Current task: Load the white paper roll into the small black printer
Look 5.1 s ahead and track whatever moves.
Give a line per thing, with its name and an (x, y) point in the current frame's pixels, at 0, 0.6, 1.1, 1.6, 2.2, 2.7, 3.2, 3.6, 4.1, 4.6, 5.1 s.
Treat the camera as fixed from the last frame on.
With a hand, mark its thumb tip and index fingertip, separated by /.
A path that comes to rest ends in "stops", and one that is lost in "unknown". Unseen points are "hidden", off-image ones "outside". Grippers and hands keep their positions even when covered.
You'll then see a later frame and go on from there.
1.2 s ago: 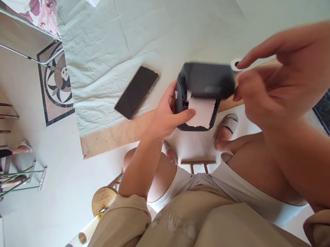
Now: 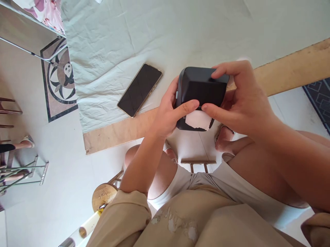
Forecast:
small black printer: (200, 96) (202, 97) (200, 97) (202, 96) (205, 101) (204, 97) (204, 97) (204, 96) (203, 98) stops
thin white paper roll with wide core: (198, 118) (204, 117) (198, 116) (206, 94) (211, 101) (247, 71) (276, 46) (281, 41) stops
thick white paper roll with narrow core: (240, 62) (240, 62) (240, 62) (240, 62) (240, 62) (240, 62) (240, 62) (240, 62) (251, 63) (232, 77) (206, 95)
left hand: (201, 103)/(196, 81) (186, 89)/(197, 78) (177, 81)/(189, 82) (192, 88)/(196, 83) (197, 94)/(200, 83) (195, 87)/(197, 83) (196, 87)/(197, 83) (194, 87)/(199, 82) (195, 89)/(198, 83) (195, 87)/(198, 81) (194, 91)/(198, 82)
right hand: (202, 109)/(208, 81) (204, 107)/(208, 80) (203, 119)/(206, 77) (250, 62)/(267, 66) (209, 105)/(212, 95) unknown

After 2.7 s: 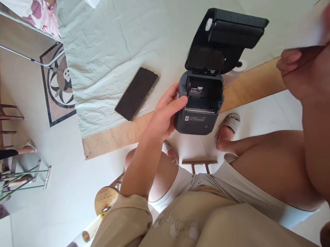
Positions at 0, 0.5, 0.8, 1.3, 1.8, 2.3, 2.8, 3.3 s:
thin white paper roll with wide core: (243, 73) (273, 46) (276, 42) stops
thick white paper roll with narrow core: (235, 71) (235, 71) (235, 71) (248, 64) (226, 81) (202, 100) (203, 106) (200, 121)
left hand: (190, 91)/(193, 86) (191, 91)/(193, 86) (189, 91)/(194, 85) (190, 93)/(194, 85) (190, 91)/(194, 84) (189, 94)/(194, 84) (199, 114)/(192, 83) (201, 119)/(189, 81)

